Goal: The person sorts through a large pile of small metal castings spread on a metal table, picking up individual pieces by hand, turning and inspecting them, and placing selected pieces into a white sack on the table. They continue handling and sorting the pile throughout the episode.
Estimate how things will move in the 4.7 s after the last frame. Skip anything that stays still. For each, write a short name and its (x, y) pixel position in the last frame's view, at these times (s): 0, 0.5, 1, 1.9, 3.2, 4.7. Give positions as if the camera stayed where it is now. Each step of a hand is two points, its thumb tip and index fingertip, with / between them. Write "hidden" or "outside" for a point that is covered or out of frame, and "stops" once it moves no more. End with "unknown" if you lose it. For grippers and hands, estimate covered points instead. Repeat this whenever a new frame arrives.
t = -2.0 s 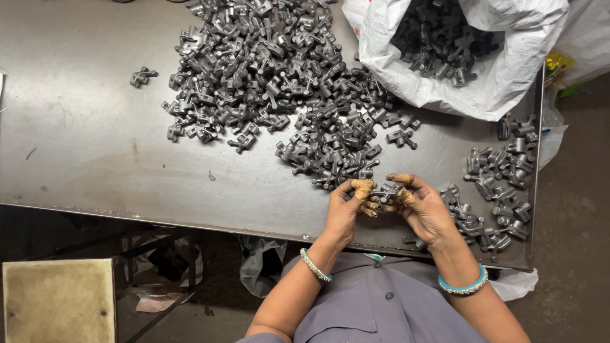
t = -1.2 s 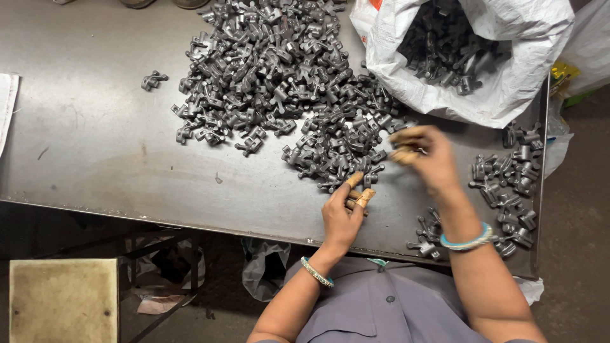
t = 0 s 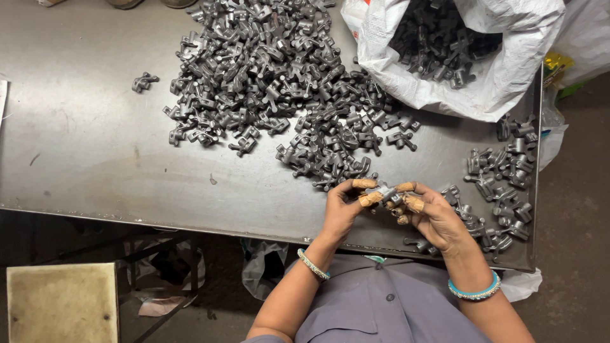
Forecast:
small grey metal casting: (386, 193) (454, 45) hidden hidden hidden hidden
small grey metal casting: hidden (371, 182) (383, 201) (403, 191) hidden hidden
small grey metal casting: hidden (361, 167) (362, 167) (382, 186) (394, 191) hidden
left hand: (374, 197)/(374, 184) (358, 199)/(351, 170) (357, 188)/(354, 167) (366, 199)/(371, 188) (348, 183)/(322, 146) (338, 125)/(335, 125)
right hand: (410, 199)/(400, 191) (390, 166)/(401, 140) (376, 217)/(397, 189) (416, 191)/(413, 189) (397, 200)/(405, 178) (373, 157)/(366, 130)

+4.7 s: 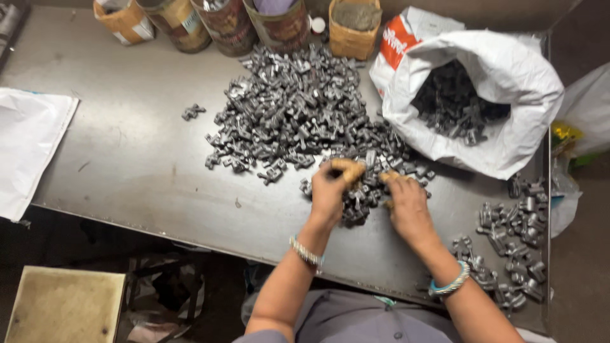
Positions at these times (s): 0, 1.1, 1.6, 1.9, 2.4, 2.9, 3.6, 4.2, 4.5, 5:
small grey metal casting: hidden hidden (412, 220) (408, 230) (461, 131) hidden hidden hidden hidden hidden
small grey metal casting: (416, 186) (416, 186) (416, 186) (416, 186) (416, 186) (422, 204) (404, 238) (438, 216) hidden hidden
small grey metal casting: hidden hidden hidden hidden hidden hidden hidden (387, 231) (388, 230) (393, 242)
left hand: (359, 166)/(356, 166) outside (387, 210)/(394, 200) (378, 217)/(399, 227) (360, 232)/(345, 208) (373, 239)/(369, 220) (390, 246)/(392, 237) (358, 240)/(365, 234) (365, 236)/(359, 222) (374, 244)/(381, 219)
right hand: (388, 200)/(383, 174) (383, 199)/(381, 182) (422, 226)/(422, 212) (425, 232)/(419, 228) (427, 189)/(443, 170) (426, 215)/(421, 195) (421, 237)/(413, 232) (443, 225)/(449, 198) (388, 242)/(394, 216) (408, 251)/(407, 238)

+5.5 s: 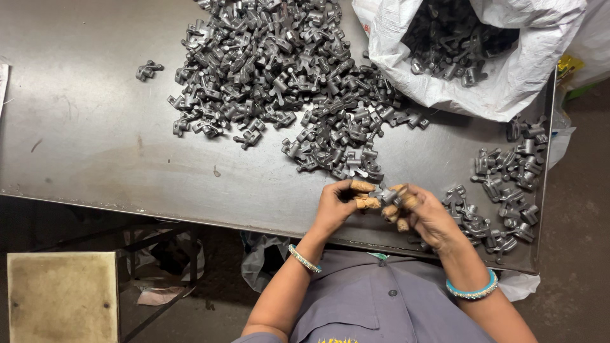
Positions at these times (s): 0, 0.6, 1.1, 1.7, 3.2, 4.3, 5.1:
small grey metal casting: (372, 175) (369, 173) (396, 182) hidden hidden hidden hidden
small grey metal casting: hidden hidden (368, 159) (363, 172) (384, 182) hidden hidden
left hand: (370, 200)/(372, 188) (347, 192)/(341, 169) (360, 193)/(353, 161) (363, 209)/(363, 187) (356, 190)/(358, 165) (350, 184)/(331, 151) (366, 202)/(348, 165)
right hand: (409, 195)/(393, 192) (375, 181)/(371, 160) (412, 187)/(403, 176) (384, 168)/(361, 157) (383, 192)/(386, 174) (360, 151)/(358, 127) (432, 227)/(435, 214)

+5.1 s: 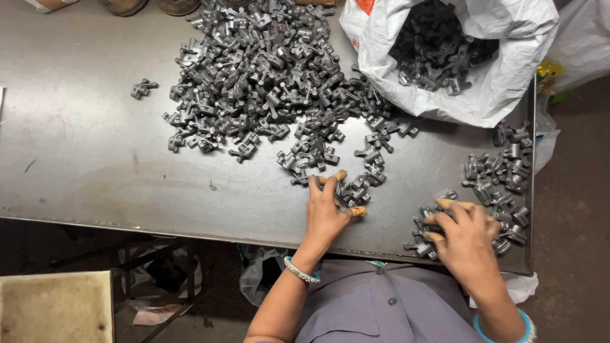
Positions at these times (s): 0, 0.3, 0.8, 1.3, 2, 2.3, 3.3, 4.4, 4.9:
small grey metal casting: hidden (354, 192) (393, 190) (395, 193) hidden hidden hidden hidden hidden
small grey metal casting: hidden hidden hidden (377, 171) (379, 169) (385, 188) hidden hidden hidden
small grey metal casting: hidden hidden hidden hidden hidden hidden (380, 177) (403, 200) (443, 200)
left hand: (362, 210)/(342, 174) (351, 217)/(338, 181) (368, 198)/(354, 168) (356, 201)/(346, 175) (360, 192)/(348, 169) (373, 191)/(373, 177) (363, 191)/(355, 176) (361, 190)/(349, 161) (355, 187)/(350, 174)
right hand: (428, 233)/(430, 220) (373, 188)/(352, 172) (404, 190)/(402, 182) (402, 184)/(401, 182) (390, 170)/(390, 157) (396, 192)/(388, 184) (393, 183)/(395, 171) (412, 213)/(417, 192) (454, 225)/(451, 209)

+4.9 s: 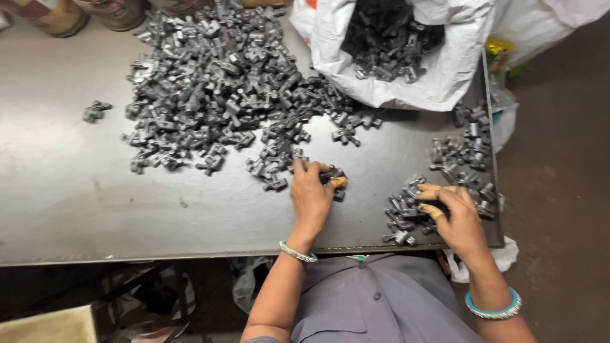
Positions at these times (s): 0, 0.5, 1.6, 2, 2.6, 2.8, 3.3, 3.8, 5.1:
small grey metal casting: (334, 177) (342, 193) (361, 193) (362, 197) (429, 185) (451, 173) hidden hidden hidden
small grey metal casting: hidden hidden (333, 190) (333, 190) (333, 190) (333, 190) (333, 190) (335, 190) (392, 64)
small grey metal casting: hidden (319, 176) (319, 178) (319, 177) (315, 187) (315, 187) (317, 184) (319, 182) (336, 180)
left hand: (331, 184)/(324, 171) (331, 190)/(330, 184) (316, 183)/(320, 179) (318, 186)/(316, 178) (322, 199)/(310, 178) (325, 207)/(317, 173) (331, 210)/(322, 169) (321, 209)/(315, 159) (328, 198)/(325, 174)
right hand: (429, 208)/(424, 194) (357, 202)/(360, 175) (381, 191)/(363, 185) (375, 205)/(364, 191) (436, 193)/(433, 174) (464, 178)/(464, 165) (425, 187)/(419, 177) (334, 207)/(342, 178) (404, 123)/(399, 109)

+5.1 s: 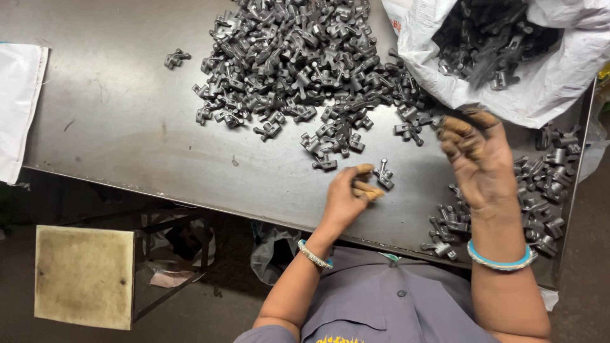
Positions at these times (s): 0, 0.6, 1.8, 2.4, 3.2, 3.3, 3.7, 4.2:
small grey metal casting: (383, 175) (395, 181) hidden hidden hidden hidden hidden hidden
small grey metal casting: hidden hidden (384, 163) (396, 188) hidden hidden hidden hidden
left hand: (370, 191)/(373, 166) (333, 172)/(319, 133) (353, 197)/(329, 146) (367, 188)/(358, 163) (357, 176)/(355, 157) (365, 175)/(364, 153) (380, 176)/(379, 164) (361, 199)/(348, 158)
right hand: (479, 132)/(475, 116) (402, 190)/(406, 172) (394, 177)/(400, 164) (415, 196)/(405, 182) (391, 171)/(392, 157) (395, 173)/(394, 158) (400, 175)/(394, 168) (377, 153)/(370, 134)

